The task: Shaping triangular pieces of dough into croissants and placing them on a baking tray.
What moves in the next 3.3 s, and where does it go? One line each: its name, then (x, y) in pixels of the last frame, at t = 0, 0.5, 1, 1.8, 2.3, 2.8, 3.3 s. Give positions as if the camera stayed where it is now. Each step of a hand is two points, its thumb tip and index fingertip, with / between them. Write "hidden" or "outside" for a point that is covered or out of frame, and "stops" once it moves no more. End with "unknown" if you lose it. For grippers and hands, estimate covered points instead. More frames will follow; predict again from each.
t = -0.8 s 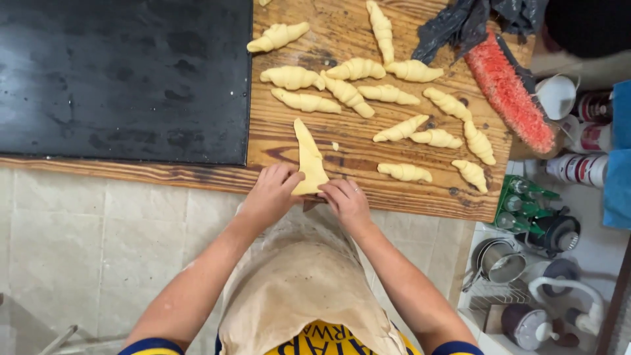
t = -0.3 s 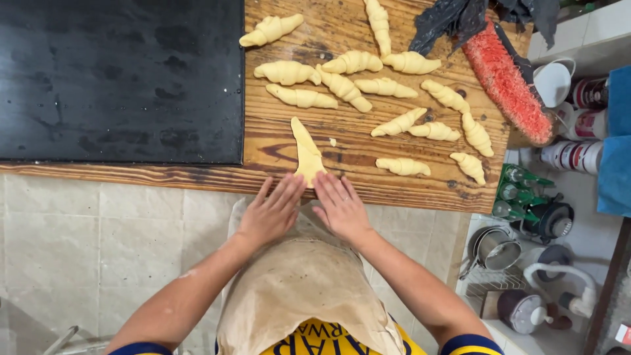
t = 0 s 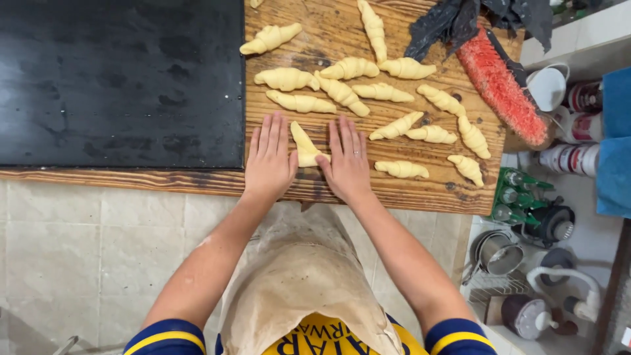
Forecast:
triangular piece of croissant dough: (307, 153) (315, 176) (312, 171) (311, 160) (302, 149) (312, 166) (293, 118)
left hand: (297, 153)/(287, 121) (305, 159)/(311, 130) (302, 169)/(306, 140) (303, 163)/(309, 137) (294, 145)/(298, 120) (301, 155)/(304, 130) (265, 139)/(266, 119)
right hand: (314, 162)/(326, 129) (310, 212)/(312, 181) (316, 189)/(309, 179) (326, 175)/(314, 167) (297, 163)/(300, 124) (306, 192)/(306, 159) (304, 76)/(309, 45)

